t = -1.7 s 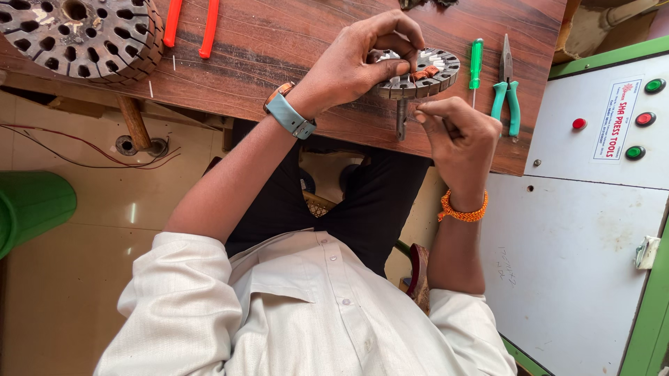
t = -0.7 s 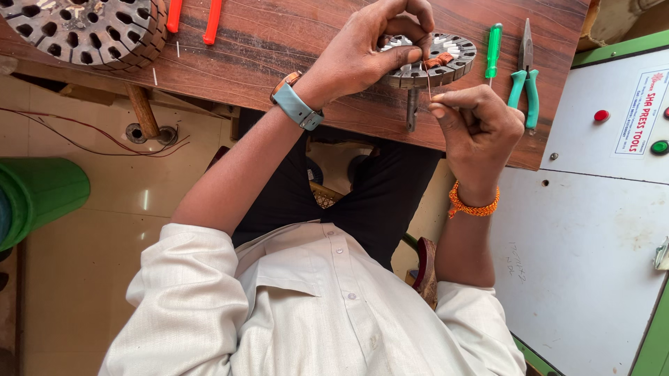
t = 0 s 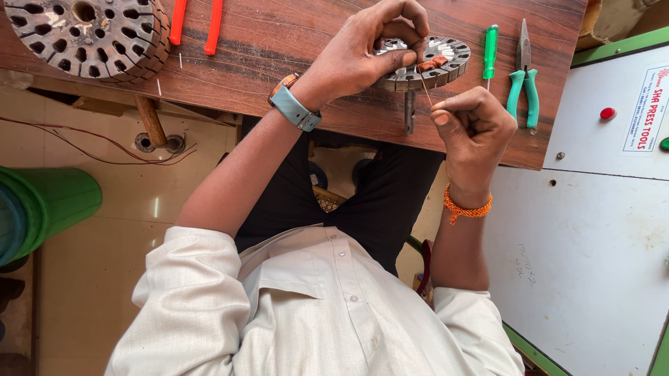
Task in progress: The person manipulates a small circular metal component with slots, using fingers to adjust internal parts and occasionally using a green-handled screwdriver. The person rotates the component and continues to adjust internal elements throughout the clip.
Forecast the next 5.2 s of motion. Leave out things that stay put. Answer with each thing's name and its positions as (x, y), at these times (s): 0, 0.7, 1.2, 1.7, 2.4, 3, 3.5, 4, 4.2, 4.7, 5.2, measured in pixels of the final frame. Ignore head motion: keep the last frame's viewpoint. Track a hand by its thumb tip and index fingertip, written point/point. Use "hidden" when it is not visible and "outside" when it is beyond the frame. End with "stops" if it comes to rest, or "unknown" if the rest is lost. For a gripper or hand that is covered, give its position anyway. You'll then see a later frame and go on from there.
slotted metal stator disc with shaft and copper coil: (422, 64) (422, 63) (420, 62) (420, 63) (403, 61) (376, 48) (386, 51) (398, 59) (393, 63) (403, 69) (407, 71)
left hand: (418, 61)/(421, 31) (415, 61)/(419, 35) (418, 63)/(419, 53) (412, 61)/(415, 53) (397, 79)/(402, 50) (363, 67)/(372, 28) (368, 72)/(376, 28) (384, 72)/(386, 41) (378, 75)/(376, 53) (389, 83)/(387, 61) (396, 100)/(393, 41)
right hand: (436, 109)/(445, 111) (426, 114)/(434, 117) (422, 100)/(425, 101) (418, 110)/(424, 117) (390, 116)/(396, 110) (383, 108)/(387, 105) (389, 104)/(393, 106) (398, 110)/(401, 108) (411, 118)/(410, 117) (439, 84)/(433, 81) (422, 18)/(424, 11)

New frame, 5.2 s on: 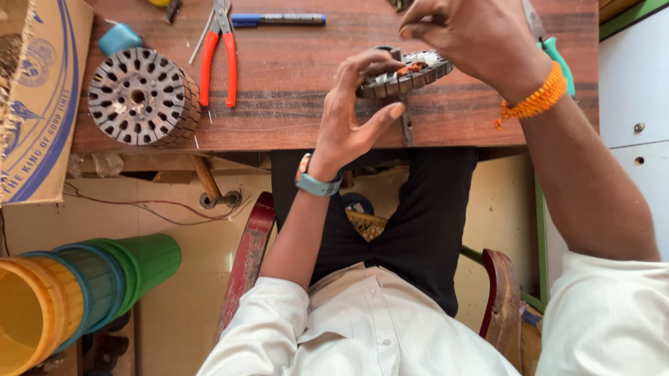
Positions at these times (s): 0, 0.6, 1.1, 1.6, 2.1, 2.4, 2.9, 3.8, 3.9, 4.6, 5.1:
slotted metal stator disc with shaft and copper coil: (406, 75) (401, 73) (409, 65) (418, 65) (402, 75) (405, 76) (411, 75) (412, 74) (408, 73) (410, 73) (414, 73)
left hand: (404, 105)/(384, 52) (400, 61)/outside (402, 66)/(401, 6) (420, 85)/(418, 43) (400, 92)/(393, 61) (402, 92)/(394, 67) (405, 91)/(395, 65) (405, 56)/outside (406, 62)/outside (410, 76)/(407, 31) (414, 91)/(399, 64)
right hand: (412, 26)/(412, 19) (415, 42)/(425, 33) (421, 94)/(419, 91) (458, 105)/(454, 100) (431, 70)/(435, 68) (437, 67)/(441, 64) (427, 44)/(428, 45) (408, 25)/(417, 14) (419, 40)/(431, 32) (410, 128)/(402, 127) (456, 85)/(461, 85)

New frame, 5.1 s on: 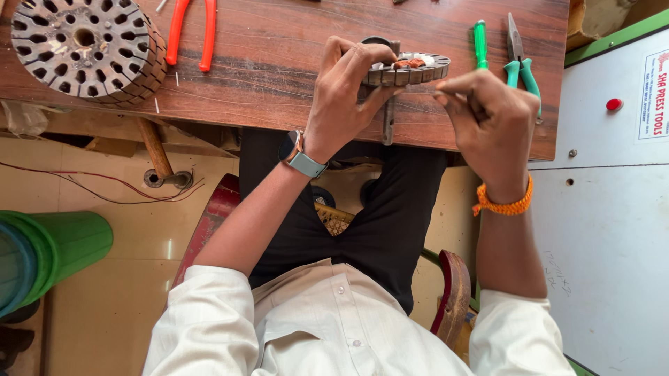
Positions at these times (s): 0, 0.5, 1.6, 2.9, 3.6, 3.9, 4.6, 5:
thin copper wire: hidden hidden (405, 84) (400, 93) hidden hidden hidden (416, 75)
left hand: (401, 88)/(392, 57) (399, 92)/(388, 66) (399, 62)/(399, 37) (398, 60)/(401, 54) (394, 87)/(393, 62) (393, 89)/(389, 68) (413, 53)/outside (402, 67)/(413, 2)
right hand: (444, 88)/(449, 89) (437, 42)/(443, 42) (409, 92)/(415, 87) (406, 102)/(410, 103) (455, 69)/(461, 75) (446, 39)/(456, 45) (406, 7)/(410, 2) (424, 75)/(432, 61)

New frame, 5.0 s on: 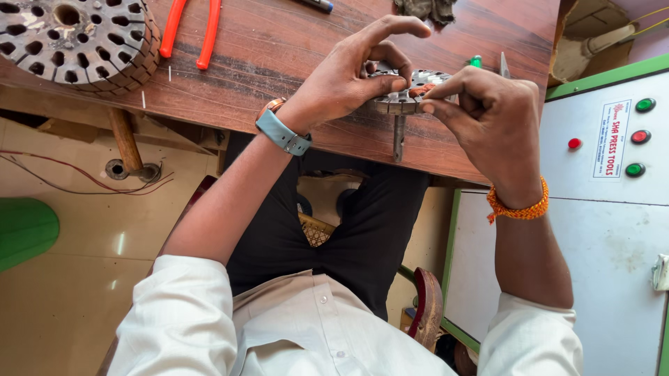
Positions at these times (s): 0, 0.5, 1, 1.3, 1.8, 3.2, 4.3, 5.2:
thin copper wire: (417, 99) (425, 98) (433, 97) (438, 97) (448, 93) hidden hidden (433, 110)
left hand: (403, 90)/(423, 30) (410, 87)/(417, 59) (399, 112)/(409, 82) (400, 113)/(402, 91) (401, 111)/(402, 91) (414, 89)/(428, 17) (406, 114)/(415, 81) (400, 117)/(410, 95)
right hand: (425, 100)/(434, 89) (412, 130)/(409, 131) (460, 121)/(460, 120) (455, 91)/(459, 89) (465, 88)/(470, 91) (439, 51)/(446, 46) (463, 131)/(463, 127) (443, 105)/(452, 103)

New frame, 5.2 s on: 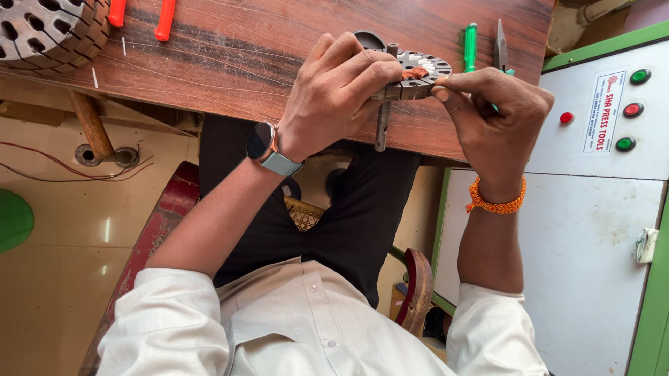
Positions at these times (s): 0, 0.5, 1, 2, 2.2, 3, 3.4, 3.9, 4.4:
slotted metal stator disc with shaft and copper coil: (407, 76) (408, 77) (404, 81) (400, 89) (403, 87) (400, 90) (402, 90) (402, 100) (395, 38)
thin copper wire: (424, 86) hidden hidden (407, 95) (407, 93) (407, 105) hidden hidden hidden
left hand: (389, 93)/(400, 69) (388, 95)/(407, 72) (415, 56)/outside (397, 72)/(405, 68) (400, 65)/(404, 59) (393, 114)/(410, 33) (381, 112)/(411, 58) (386, 113)/(420, 76) (386, 53)/(406, 14)
right hand: (435, 80)/(445, 77) (429, 19)/(437, 20) (410, 19)/(410, 13) (416, 97)/(423, 88) (412, 97)/(424, 92) (407, 112)/(421, 109) (392, 125)/(401, 123) (369, 136)/(373, 135) (381, 96)/(377, 87)

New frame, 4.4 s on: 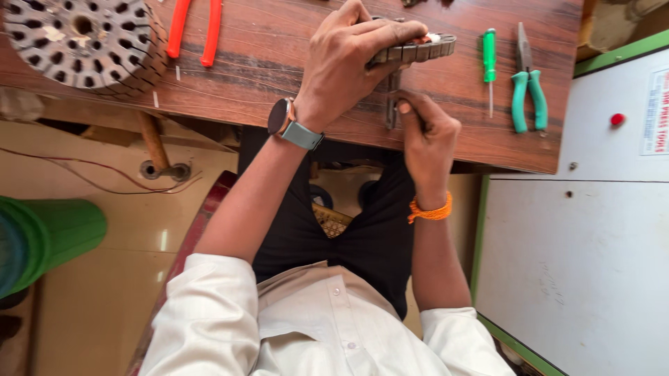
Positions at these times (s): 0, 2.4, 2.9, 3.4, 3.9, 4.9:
thin copper wire: hidden hidden (406, 59) (396, 82) hidden hidden
left hand: (404, 64)/(419, 26) (409, 29)/outside (411, 30)/outside (414, 38)/(426, 6) (407, 64)/(416, 29) (408, 65)/(408, 33)
right hand: (402, 105)/(398, 96) outside (410, 67)/(418, 60) (399, 103)/(398, 101) (457, 92)/(455, 94) (462, 0)/(473, 12)

